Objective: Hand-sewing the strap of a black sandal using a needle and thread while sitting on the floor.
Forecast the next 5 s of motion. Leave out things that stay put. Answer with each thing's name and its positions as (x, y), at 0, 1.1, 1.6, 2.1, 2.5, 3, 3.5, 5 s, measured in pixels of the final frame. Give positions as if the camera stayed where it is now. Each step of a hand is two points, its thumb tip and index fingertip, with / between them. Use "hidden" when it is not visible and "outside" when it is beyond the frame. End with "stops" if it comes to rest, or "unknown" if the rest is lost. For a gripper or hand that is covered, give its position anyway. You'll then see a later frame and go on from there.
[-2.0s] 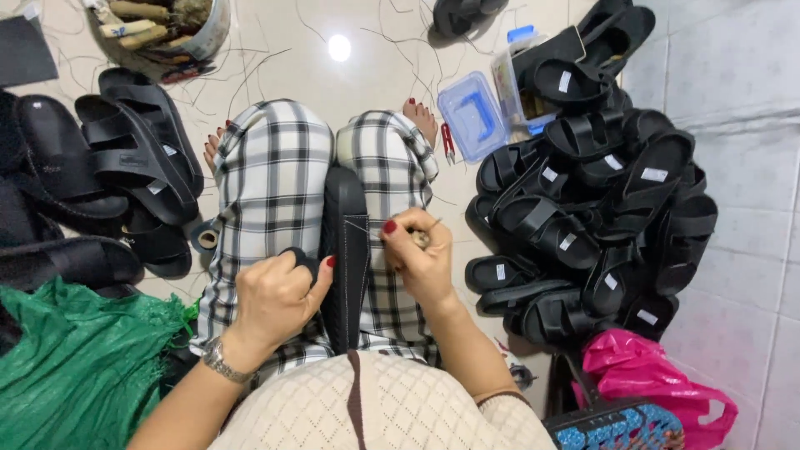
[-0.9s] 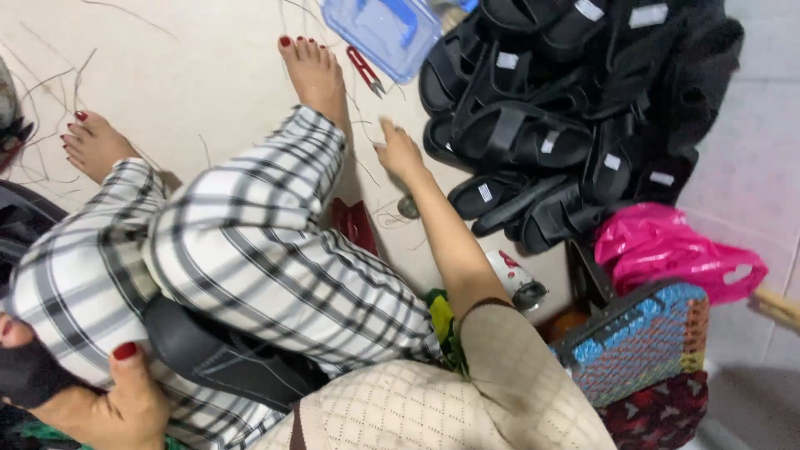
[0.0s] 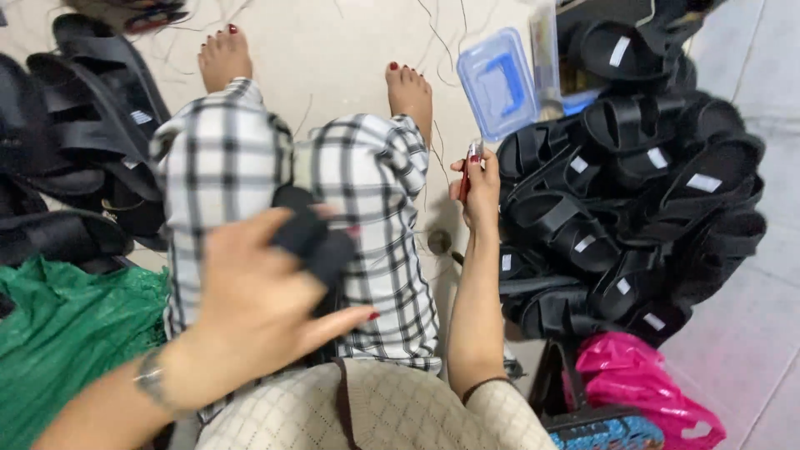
black sandal: (306, 269) (287, 269) (260, 341) (304, 304) (320, 289) (292, 240) (251, 240) (693, 266)
red thread snips: (470, 172) (306, 272) (330, 263) (283, 268) (318, 286) (348, 302) (367, 417) (445, 221)
left hand: (360, 279)/(326, 262) (390, 356)/(366, 353) (308, 333)/(275, 343) (269, 261)/(236, 293) (274, 259)/(245, 296) (316, 330)/(266, 267) (216, 289)/(205, 289) (321, 268)/(292, 266)
right hand: (472, 160)/(470, 151) (327, 261)/(309, 251) (345, 261)/(330, 239) (313, 276)/(301, 264) (311, 260)/(312, 270) (331, 330)/(329, 283) outside/(374, 411) (440, 224)/(432, 226)

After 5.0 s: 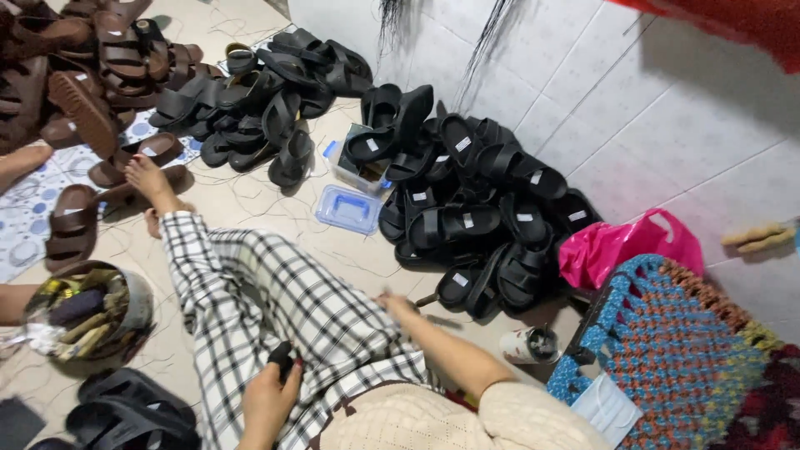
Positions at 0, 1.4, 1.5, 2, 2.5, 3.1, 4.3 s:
wooden-handled sewing awl: (425, 300) (425, 300) (425, 300) (417, 307) (424, 316) (409, 315) (280, 324)
left hand: (298, 368)/(280, 387) (296, 365)/(278, 386) (295, 365)/(277, 387) (295, 366)/(275, 390) (288, 366)/(269, 389) (288, 365)/(270, 386) (279, 347)/(272, 353)
right hand: (376, 295)/(381, 305) (378, 297)/(386, 281) (382, 297)/(386, 273) (428, 326)/(422, 320) (415, 353)/(410, 333) (418, 325)/(413, 317) (263, 333)/(251, 327)

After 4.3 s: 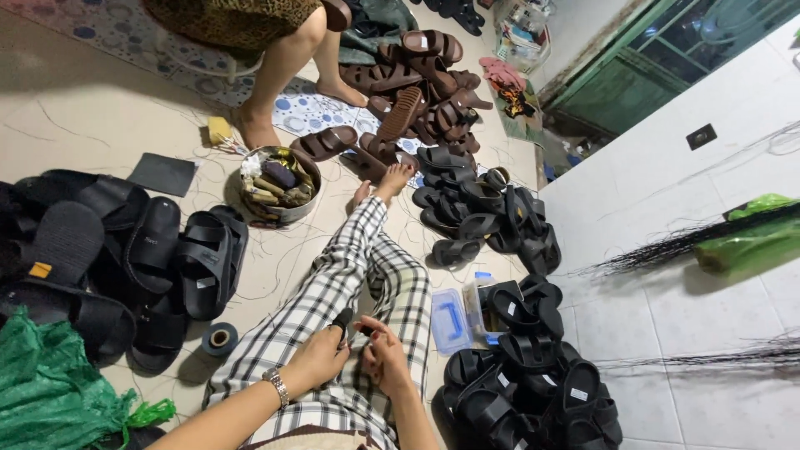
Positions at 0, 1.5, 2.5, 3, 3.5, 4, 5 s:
wooden-handled sewing awl: (374, 340) (370, 346) (369, 358) (368, 348) (413, 348) (400, 370) (391, 401)
black sandal: (204, 262) (204, 262) (204, 273) (213, 251) (373, 327) (378, 333) (376, 322)
left hand: (349, 349)/(340, 347) (353, 370)/(349, 349) (208, 320)/(197, 332) (216, 290)/(204, 292) (348, 402)/(327, 384) (363, 406)/(338, 383) (353, 391)/(332, 362)
right hand: (370, 334)/(362, 319) (352, 342)/(353, 343) (347, 352)/(348, 349) (349, 341)/(349, 337) (388, 335)/(398, 316) (390, 349)/(401, 335) (403, 411)/(389, 378)

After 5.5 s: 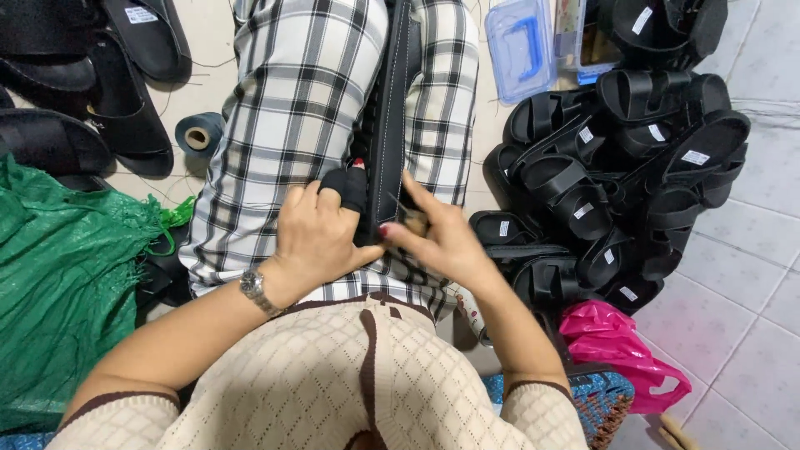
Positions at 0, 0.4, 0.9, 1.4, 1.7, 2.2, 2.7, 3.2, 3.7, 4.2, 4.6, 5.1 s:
wooden-handled sewing awl: (412, 222) (411, 222) (429, 232) (430, 234) (427, 242) (412, 237) (457, 245) (396, 237) (403, 235) (425, 243) (442, 250) (606, 246)
black sandal: (388, 125) (391, 124) (396, 131) (398, 130) (405, 126) (405, 129) (387, 115) (387, 115) (387, 115) (390, 125) (388, 127) (376, 123)
dark sewing thread: hidden hidden hidden hidden hidden hidden hidden hidden (363, 235) (375, 234) (386, 232) (457, 220)
left hand: (395, 237)/(344, 210) (384, 243)/(341, 205) (365, 251)/(353, 189) (369, 252)/(345, 206) (382, 248)/(339, 226) (376, 246)/(335, 216) (341, 311)/(328, 169) (322, 280)/(328, 291) (347, 257)/(354, 241) (397, 254)/(340, 245) (393, 248)/(344, 231) (380, 250)/(334, 236)
right hand: (393, 233)/(403, 178) (381, 236)/(404, 170) (430, 242)/(395, 225) (437, 246)/(399, 226) (433, 249)/(398, 229) (412, 241)/(381, 222) (367, 252)/(358, 236) (376, 240)/(365, 221) (414, 247)/(398, 231) (440, 274)/(399, 236) (405, 251)/(405, 241) (580, 223)/(592, 203)

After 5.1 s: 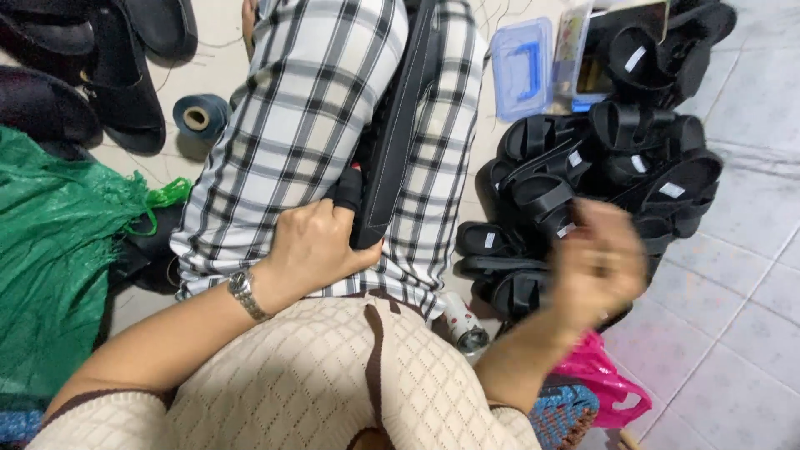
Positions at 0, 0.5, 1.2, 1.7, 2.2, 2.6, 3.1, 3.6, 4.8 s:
wooden-handled sewing awl: (600, 265) (585, 249) (497, 244) (427, 239) (415, 235) (411, 235) (401, 239) (439, 249) hidden
black sandal: (394, 127) (398, 140) (396, 141) (408, 137) (409, 133) (405, 134) (405, 134) (405, 134) (396, 126)
dark sewing thread: (460, 229) (512, 224) (334, 214) hidden hidden hidden hidden (349, 233) hidden
left hand: (384, 252)/(339, 233) (385, 256)/(339, 236) (318, 243)/(297, 149) (367, 265)/(381, 168) (369, 258)/(355, 200) (373, 265)/(361, 200) (350, 247)/(355, 229) (274, 233)/(284, 228) (370, 253)/(341, 228)
right hand: (578, 241)/(591, 224) (569, 225)/(569, 227) (426, 262)/(411, 231) (421, 255)/(395, 225) (417, 253)/(394, 223) (401, 244)/(411, 221) (402, 246)/(397, 230) (488, 202)/(478, 210) (459, 289)/(426, 255)

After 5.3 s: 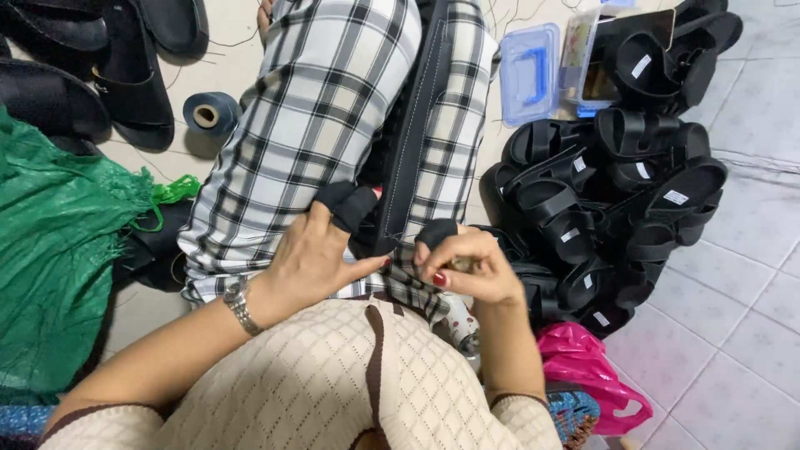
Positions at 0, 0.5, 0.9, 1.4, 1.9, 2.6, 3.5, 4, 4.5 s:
wooden-handled sewing awl: (460, 260) (450, 265) (441, 269) (431, 274) (446, 231) (438, 224) (420, 231) (414, 234) (424, 229)
dark sewing thread: (400, 240) (388, 237) (376, 235) (362, 232) (357, 236) (382, 228) (403, 216) hidden hidden
left hand: (385, 259)/(365, 192) (312, 223)/(295, 205) (343, 237)/(325, 235) (338, 252)/(326, 281) (339, 263)/(294, 280) (295, 302)/(263, 317) (364, 265)/(374, 174) (369, 258)/(374, 178) (368, 266)/(377, 167)
right hand: (426, 277)/(423, 278) (540, 239)/(553, 233) (406, 256)/(407, 230) (392, 272)/(386, 271) (418, 221)/(413, 224) (416, 211)/(413, 210) (420, 244)/(394, 226) (434, 237)/(392, 226) (434, 248)/(406, 223)

